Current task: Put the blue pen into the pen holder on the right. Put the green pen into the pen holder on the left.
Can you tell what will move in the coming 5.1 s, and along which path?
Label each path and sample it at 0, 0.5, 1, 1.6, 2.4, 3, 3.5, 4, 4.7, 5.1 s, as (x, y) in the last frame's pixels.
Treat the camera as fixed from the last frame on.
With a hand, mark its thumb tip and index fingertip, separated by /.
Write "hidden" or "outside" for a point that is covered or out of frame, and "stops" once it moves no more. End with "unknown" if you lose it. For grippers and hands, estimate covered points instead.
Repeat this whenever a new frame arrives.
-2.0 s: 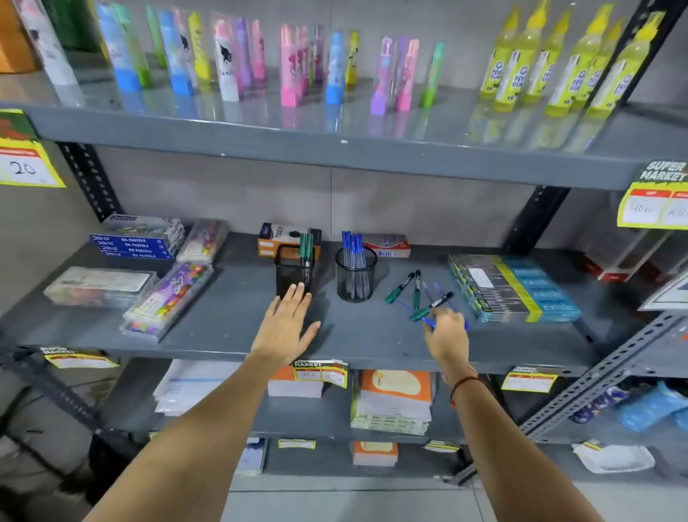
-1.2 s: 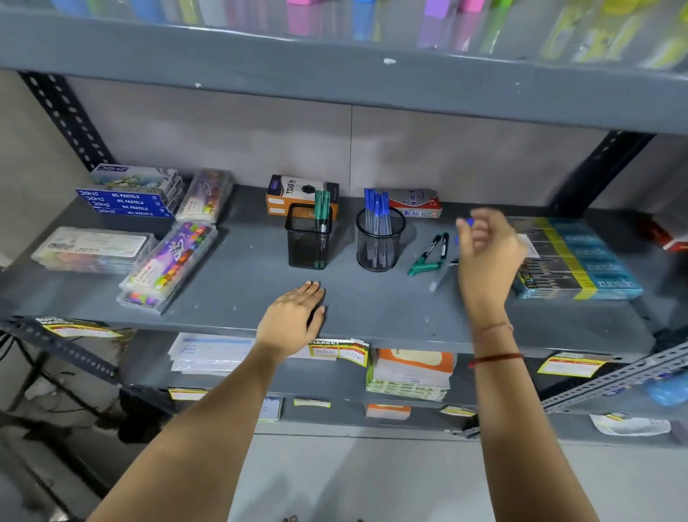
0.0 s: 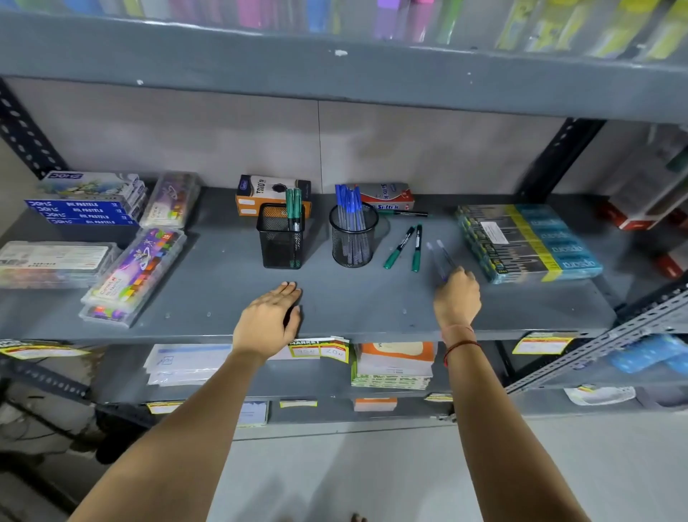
blue pen: (439, 264) (375, 183) hidden hidden hidden hidden hidden hidden hidden hidden
blue pen: (449, 259) (449, 259) (449, 259) (459, 241) hidden hidden hidden hidden hidden hidden
green pen: (399, 248) (399, 248) (399, 248) (399, 248) (399, 248) (401, 252) (302, 170) (293, 220) hidden hidden
green pen: (417, 249) (417, 249) (417, 249) (417, 249) (417, 249) (417, 249) (417, 249) (417, 249) (410, 244) (348, 180)
left hand: (297, 307)/(296, 295) (296, 308)/(296, 297) (296, 308)/(295, 298) (298, 307)/(296, 295) (297, 308)/(295, 296) (300, 307)/(298, 286) (291, 307)/(286, 288) stops
right hand: (457, 288)/(457, 279) (382, 158)/(382, 149) (410, 226)/(419, 217) (473, 234)/(476, 227) (393, 210)/(389, 206) (395, 275)/(367, 261) (321, 153)/(317, 140) (308, 207)/(312, 175) (421, 261)/(425, 262) (378, 134)/(382, 132)

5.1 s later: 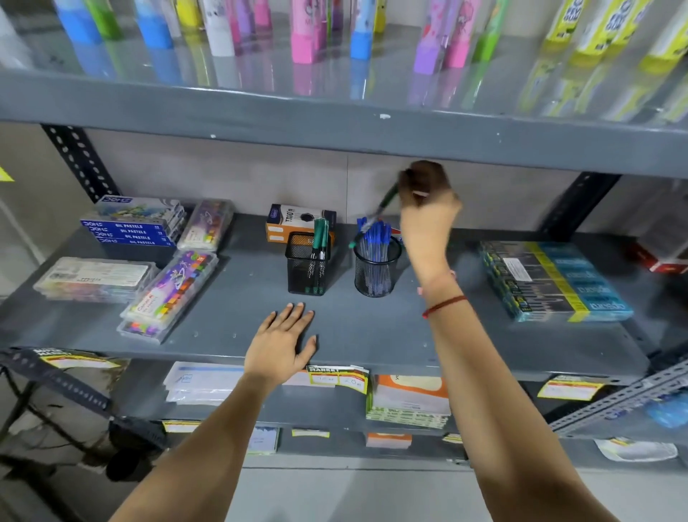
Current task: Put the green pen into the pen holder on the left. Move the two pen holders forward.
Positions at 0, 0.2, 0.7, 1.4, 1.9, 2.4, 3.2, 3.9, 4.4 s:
green pen: (375, 214) (336, 213) (319, 244) hidden hidden hidden hidden hidden hidden
green pen: (426, 245) (426, 245) (426, 245) (426, 245) (430, 243) (416, 259) (325, 239) hidden hidden
left hand: (313, 335)/(308, 313) (314, 336)/(308, 316) (313, 336)/(308, 317) (313, 335)/(309, 314) (313, 335)/(308, 313) (313, 336)/(308, 315) (313, 335)/(308, 315) (318, 282)/(265, 262) (337, 265)/(287, 243)
right hand: (406, 175)/(410, 173) (351, 195)/(350, 188) (329, 231)/(326, 218) (415, 259)/(409, 248) (413, 259)/(406, 239) (418, 261)/(419, 256) (331, 237)/(328, 215) (362, 276)/(401, 253) (361, 289)/(393, 269)

